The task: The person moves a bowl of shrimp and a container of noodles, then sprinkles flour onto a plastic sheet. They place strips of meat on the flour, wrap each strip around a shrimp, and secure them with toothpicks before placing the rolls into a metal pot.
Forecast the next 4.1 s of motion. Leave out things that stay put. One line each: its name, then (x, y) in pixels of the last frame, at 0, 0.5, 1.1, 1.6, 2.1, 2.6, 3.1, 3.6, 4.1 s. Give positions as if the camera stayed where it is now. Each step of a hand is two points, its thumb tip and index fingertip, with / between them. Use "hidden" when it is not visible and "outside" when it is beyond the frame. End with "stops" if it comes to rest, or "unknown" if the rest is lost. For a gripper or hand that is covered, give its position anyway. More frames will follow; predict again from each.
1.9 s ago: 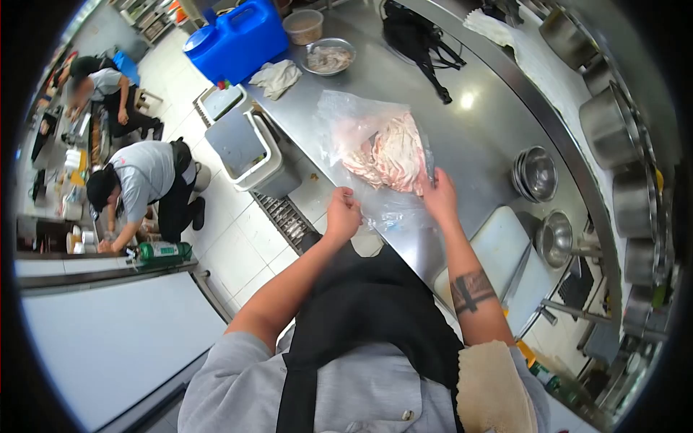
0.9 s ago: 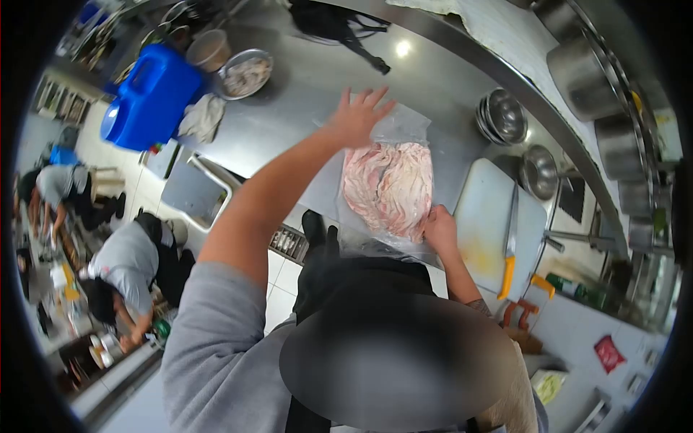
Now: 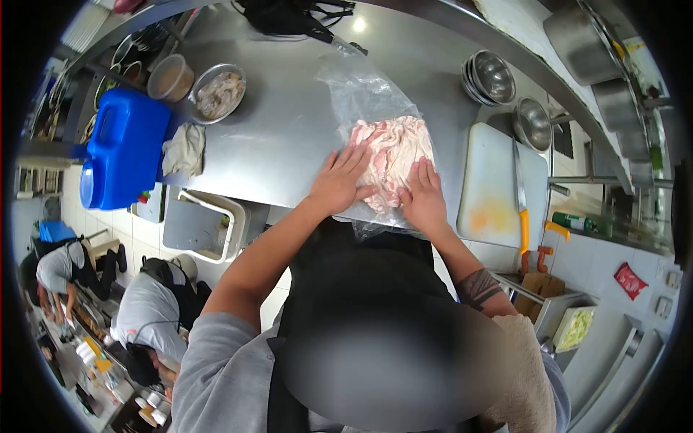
pile of raw meat strips: (391, 158) (394, 151) (398, 149) (390, 152) (384, 162) (373, 157) stops
clear plastic sheet: (368, 103) (365, 99) (351, 111) (345, 108) (341, 98) stops
crumpled white cloth: (184, 149) (184, 149) (184, 149) (184, 149) (184, 149) (179, 148) (182, 162) (154, 164) (154, 164)
left hand: (374, 187)/(366, 146) (385, 179)/(357, 169) (405, 196)/(389, 173) (382, 182)/(374, 164) (333, 179)/(321, 171) (188, 150)/(179, 141) (198, 125)/(193, 122) (177, 146)/(181, 141) (159, 112)/(156, 102)
right hand: (403, 188)/(416, 161) (394, 182)/(398, 160) (401, 131)/(391, 126) (384, 137)/(376, 132) (390, 132)/(400, 122) (356, 179)/(357, 174) (297, 157)/(298, 152) (182, 61)/(186, 49) (184, 61)/(184, 58)

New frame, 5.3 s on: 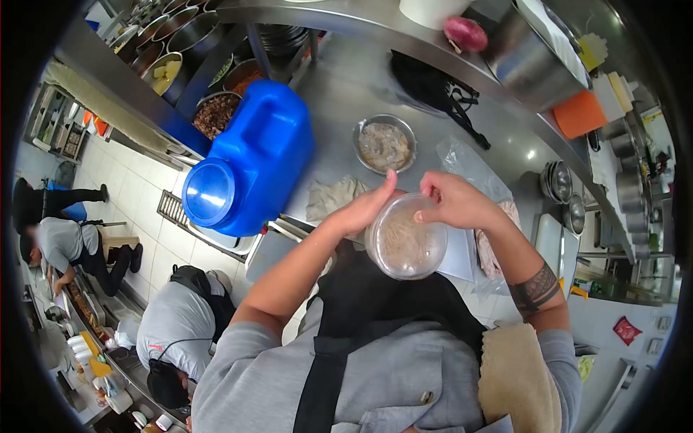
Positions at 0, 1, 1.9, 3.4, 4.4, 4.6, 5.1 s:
plastic container of noodles: (405, 238) (400, 211) (379, 203) (363, 198) (363, 198) (363, 198) hidden
round clear plastic lid: (408, 235) (450, 223) (418, 130) hidden hidden hidden hidden
left hand: (395, 170)/(413, 199) (385, 200)/(382, 187) (354, 209)/(350, 215) (334, 352)/(324, 343) (187, 329)/(186, 320) (160, 308)/(160, 301) (137, 245)/(141, 243)
right hand: (419, 216)/(428, 195) (471, 227)/(480, 227) (425, 140)/(437, 142) (333, 339)/(333, 338) (205, 302)/(207, 291) (156, 265)/(159, 254) (145, 222)/(151, 215)

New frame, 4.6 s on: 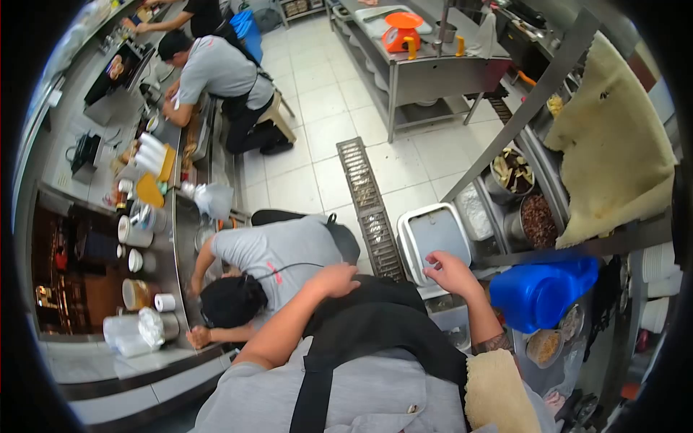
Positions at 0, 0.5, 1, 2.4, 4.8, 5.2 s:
left hand: (359, 283)/(356, 271) (354, 184)/(353, 184) (338, 176)/(335, 176) unknown
right hand: (426, 268)/(430, 259) (422, 205)/(427, 203) (434, 154)/(439, 155) (531, 69)/(533, 75) unknown

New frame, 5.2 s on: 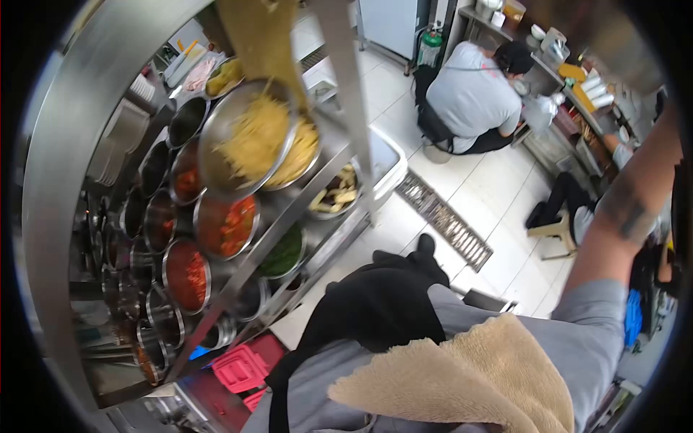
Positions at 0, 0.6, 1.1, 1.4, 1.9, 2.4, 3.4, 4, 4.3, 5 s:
pile of raw meat strips: (201, 74) (201, 74) (201, 74) (201, 74) (201, 74) (201, 74) (201, 74) (195, 76) (183, 84) (181, 83)
metal pot: (617, 54) (408, 99) (336, 81) (296, 51) (216, 84) (199, 94) (199, 94) (199, 94) (199, 94) (186, 98)

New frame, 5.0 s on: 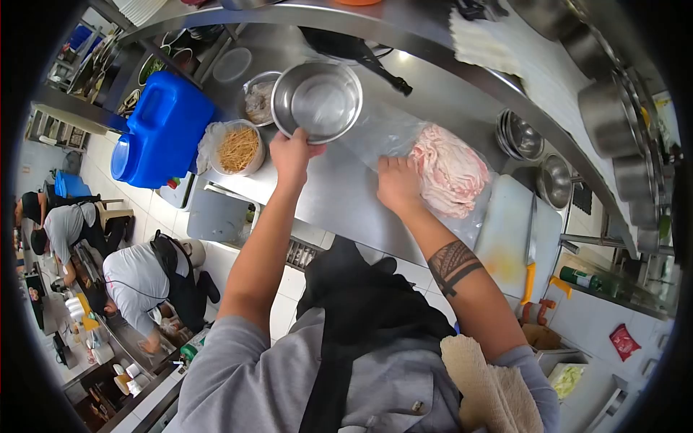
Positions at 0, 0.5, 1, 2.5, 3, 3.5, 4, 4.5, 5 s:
pile of raw meat strips: (449, 170) (420, 189) stops
clear plastic sheet: (392, 143) (361, 165) (349, 169) stops
metal pot: (316, 102) (335, 68) stops
handful of white flour: hidden hidden hidden hidden hidden hidden hidden (191, 142) (191, 222)
left hand: (306, 126)/(307, 127) (321, 78)/(323, 88) (308, 176)/(303, 160) (239, 325)/(238, 337) (199, 344)/(203, 348) (167, 327)/(172, 331) (150, 298)/(154, 302) (140, 286)/(144, 289) (157, 295)/(160, 296)
right hand: (385, 176)/(384, 159) (362, 211)/(357, 201) (409, 228)/(418, 211) (325, 303)/(325, 296) (188, 267)/(186, 254) (163, 154)/(171, 146) (200, 129)/(207, 124) (187, 134)/(188, 133) (184, 217)/(188, 211)

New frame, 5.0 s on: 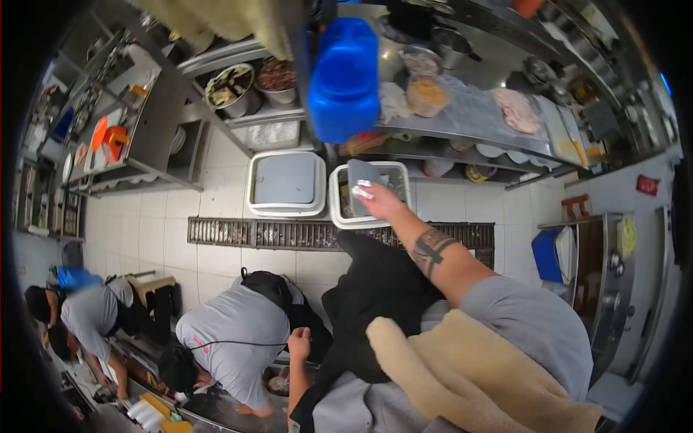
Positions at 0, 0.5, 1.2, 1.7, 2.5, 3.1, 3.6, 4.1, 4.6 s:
handful of white flour: (363, 189) (489, 118) (462, 108) (453, 112) (455, 106) (466, 105) (453, 106) (459, 105) (467, 104)
left hand: (307, 325)/(307, 327) (349, 305)/(348, 307) (401, 317)/(398, 320) (405, 299)/(402, 301) (411, 306)/(408, 309) (400, 306)/(398, 308) (416, 315)/(413, 318) (415, 309)/(412, 310) (411, 304)/(407, 307)
right hand: (362, 181)/(359, 177) (490, 113)/(488, 108) (489, 106)/(487, 105) (453, 95)/(448, 90) (483, 112)/(476, 107) (476, 123)/(467, 117) (466, 100)/(460, 91) (484, 117)/(478, 110) (478, 125)/(470, 121)

